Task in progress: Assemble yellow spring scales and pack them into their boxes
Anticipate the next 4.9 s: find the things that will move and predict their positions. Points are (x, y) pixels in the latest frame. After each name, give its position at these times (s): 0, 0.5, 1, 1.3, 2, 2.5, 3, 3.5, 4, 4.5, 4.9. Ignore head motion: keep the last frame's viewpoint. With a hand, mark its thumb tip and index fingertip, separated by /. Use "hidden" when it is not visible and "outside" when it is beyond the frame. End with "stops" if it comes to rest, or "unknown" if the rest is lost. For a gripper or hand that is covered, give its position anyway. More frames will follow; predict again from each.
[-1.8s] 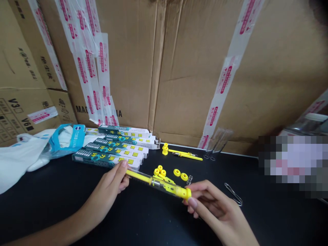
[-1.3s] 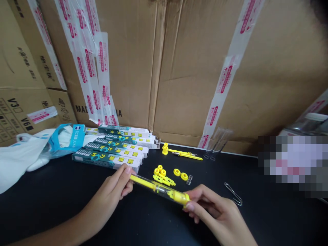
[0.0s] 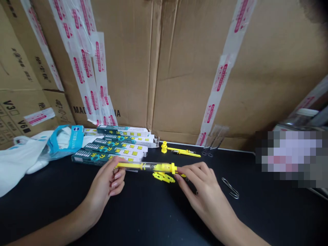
yellow spring scale with clear tube: (143, 167) (144, 169) (148, 171) (150, 173) (151, 174) (151, 175) (150, 175) (150, 174) (148, 172) (150, 176) (148, 175)
small yellow cap nut: hidden (167, 164) (189, 176) (187, 180) (186, 181) (187, 182) (186, 183) (186, 182) (184, 181) (185, 189) (184, 185)
left hand: (125, 155)/(125, 164) (123, 155)/(126, 165) (123, 158)/(126, 165) (125, 160)/(129, 167) (126, 162)/(129, 168) (126, 161)/(132, 167) (129, 161)/(130, 169) (130, 160)/(130, 169) (125, 160)/(129, 164) stops
right hand: (178, 177)/(173, 172) (173, 165)/(166, 164) (192, 183)/(189, 178) (189, 186)/(185, 180) (187, 186)/(185, 181) (188, 187)/(187, 185) (189, 184)/(185, 184) (187, 185)/(184, 184) (184, 190)/(186, 177) (188, 185)/(185, 201) (183, 190)/(182, 184)

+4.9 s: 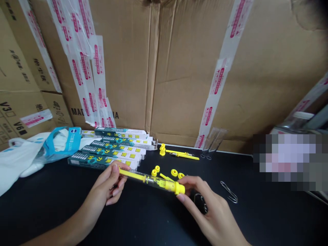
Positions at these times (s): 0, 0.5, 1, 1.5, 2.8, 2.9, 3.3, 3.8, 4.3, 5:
yellow spring scale with clear tube: (146, 179) (146, 180) (149, 183) (146, 180) (145, 178) (146, 179) (149, 183) (146, 181) (153, 183) (152, 181)
small yellow cap nut: (181, 190) (182, 193) (186, 198) (181, 190) (180, 189) (181, 190) (184, 197) (181, 192) (190, 192) (187, 188)
left hand: (122, 165)/(126, 170) (122, 165)/(126, 171) (123, 167)/(129, 173) (120, 165)/(127, 169) (121, 165)/(127, 169) (121, 164)/(127, 169) (123, 168)/(130, 173) (122, 166)/(127, 170) (130, 171)/(136, 174) (129, 170)/(134, 172)
right hand: (180, 194)/(180, 189) (183, 196)/(182, 203) (188, 193)/(184, 208) (185, 193)/(182, 191) (182, 192)/(181, 188) (182, 193)/(181, 192) (187, 191)/(188, 213) (179, 194)/(179, 188) (191, 186)/(189, 205) (183, 191)/(184, 183)

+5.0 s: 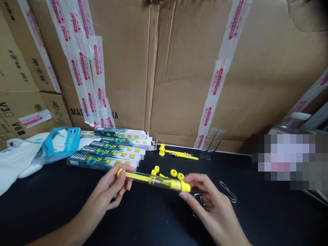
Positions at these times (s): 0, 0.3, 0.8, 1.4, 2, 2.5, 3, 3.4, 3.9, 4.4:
yellow spring scale with clear tube: (151, 180) (161, 181) (168, 206) (168, 209) (168, 209) (168, 210) (169, 212) (168, 213) (167, 213) (167, 207)
small yellow cap nut: (187, 187) (193, 172) (196, 174) (193, 175) (194, 176) (193, 175) (191, 176) (193, 176) stops
left hand: (128, 169)/(133, 172) (133, 182)/(149, 174) outside/(151, 224) outside/(160, 197) outside/(165, 208) outside/(163, 211) unknown
right hand: (183, 190)/(184, 182) (193, 175)/(188, 168) (201, 171)/(190, 162) (195, 176)/(185, 163) (194, 176)/(187, 178) (195, 177)/(188, 173) (193, 179)/(183, 165) (197, 177)/(186, 162) (194, 176)/(184, 164) (192, 176)/(184, 172)

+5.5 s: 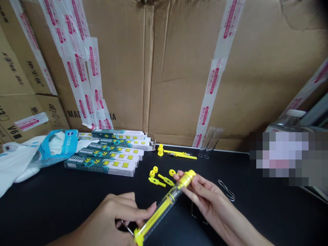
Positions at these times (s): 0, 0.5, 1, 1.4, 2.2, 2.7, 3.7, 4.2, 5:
left hand: (151, 231)/(161, 212) (150, 234)/(166, 225) (149, 229)/(161, 232) (143, 232)/(156, 235) (147, 231)/(159, 234) (148, 230)/(158, 233) (147, 231)/(157, 239) (146, 229)/(160, 234) (148, 228)/(161, 222)
right hand: (191, 176)/(185, 175) (189, 175)/(183, 177) (190, 176)/(183, 171) (188, 176)/(181, 166) (189, 176)/(182, 170) (188, 177)/(180, 170) (190, 176)/(182, 166) (191, 176)/(185, 178) (192, 176)/(190, 183)

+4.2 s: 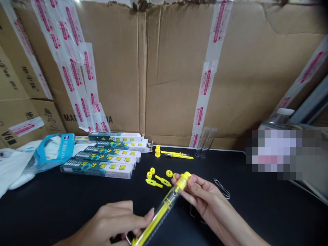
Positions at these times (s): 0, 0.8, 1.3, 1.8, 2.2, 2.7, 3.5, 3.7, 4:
yellow spring scale with clear tube: (162, 209) (161, 208) (162, 209) (162, 207) (163, 208) (163, 201) (163, 202) (163, 200) (164, 204)
left hand: (143, 230)/(156, 235) (145, 229)/(157, 223) (145, 231)/(157, 227) (142, 231)/(159, 223) (136, 232)/(156, 226) (134, 221)/(156, 204) (131, 216)/(154, 201) (130, 211)/(153, 200) (138, 220)/(156, 213)
right hand: (186, 175)/(181, 178) (187, 176)/(186, 183) (187, 176)/(180, 169) (186, 176)/(180, 167) (185, 177)/(181, 175) (187, 175)/(188, 179) (189, 174)/(185, 166) (189, 175)/(185, 174) (188, 176)/(184, 168)

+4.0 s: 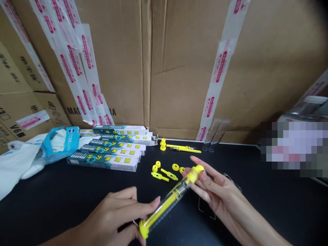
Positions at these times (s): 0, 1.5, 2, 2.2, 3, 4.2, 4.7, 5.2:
yellow spring scale with clear tube: (171, 199) (168, 191) (168, 190) (169, 192) (165, 180) (152, 179) (150, 186) (145, 186)
small yellow cap nut: (200, 169) (197, 169) (201, 166) (201, 168) (201, 168) (186, 190) (185, 185) (181, 194)
left hand: (144, 213)/(162, 208) (149, 226)/(150, 205) (146, 215)/(146, 211) (147, 217)/(146, 215) (135, 189)/(145, 179) (139, 182)/(135, 171) (142, 188)/(140, 183) (140, 188)/(137, 179)
right hand: (197, 170)/(192, 162) (197, 167)/(189, 164) (200, 167)/(192, 158) (200, 168)/(191, 161) (198, 167)/(190, 160) (186, 195)/(183, 188) (185, 193)/(176, 178) (181, 198)/(171, 189)

